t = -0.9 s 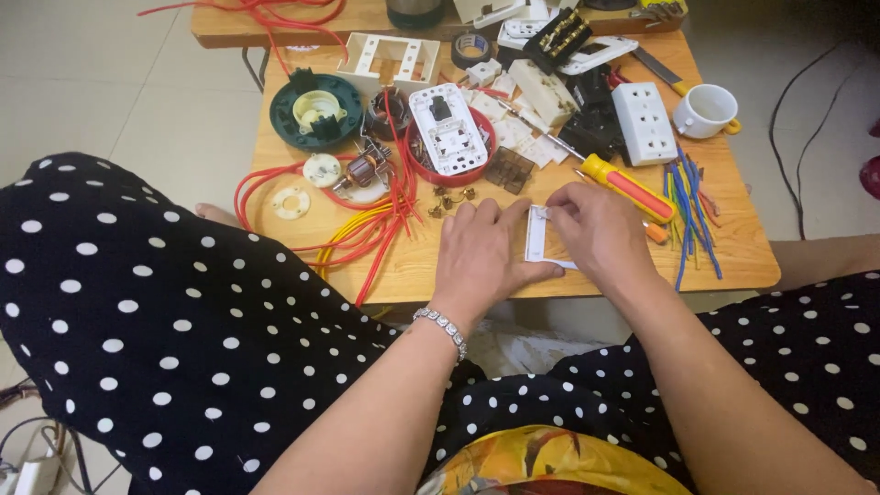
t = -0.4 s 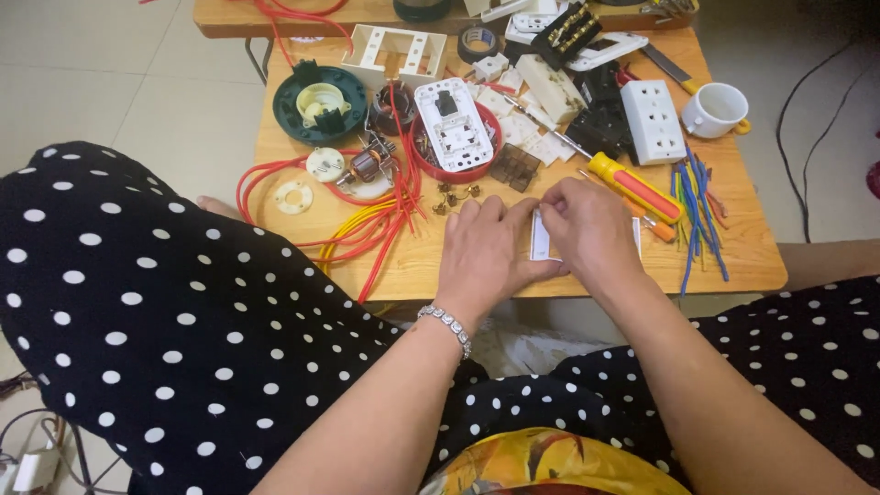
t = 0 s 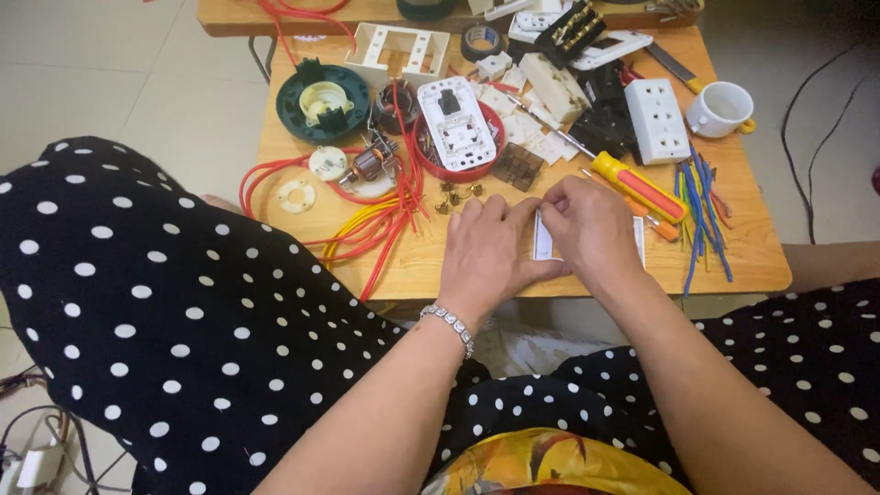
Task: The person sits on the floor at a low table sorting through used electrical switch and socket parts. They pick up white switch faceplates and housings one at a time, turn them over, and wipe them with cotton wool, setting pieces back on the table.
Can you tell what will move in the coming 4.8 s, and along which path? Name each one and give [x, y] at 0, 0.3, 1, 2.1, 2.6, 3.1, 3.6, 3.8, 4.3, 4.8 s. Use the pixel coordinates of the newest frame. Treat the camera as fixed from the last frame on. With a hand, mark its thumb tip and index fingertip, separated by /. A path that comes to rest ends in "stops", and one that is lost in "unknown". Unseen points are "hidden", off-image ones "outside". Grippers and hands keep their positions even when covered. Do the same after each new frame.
small cotton wool wad: [542, 210] [550, 211] [545, 217] [537, 211] [545, 212] [556, 212] [551, 215] [548, 213] [559, 211] [581, 213]
right hand: [545, 212]/[551, 209] [564, 206]/[563, 199] [602, 183]/[603, 176] [570, 224]/[551, 220] [582, 223]/[562, 218] [592, 229]/[575, 223] [584, 231]/[570, 226] [581, 227]/[562, 222] [588, 232]/[573, 223] [614, 233]/[596, 225]

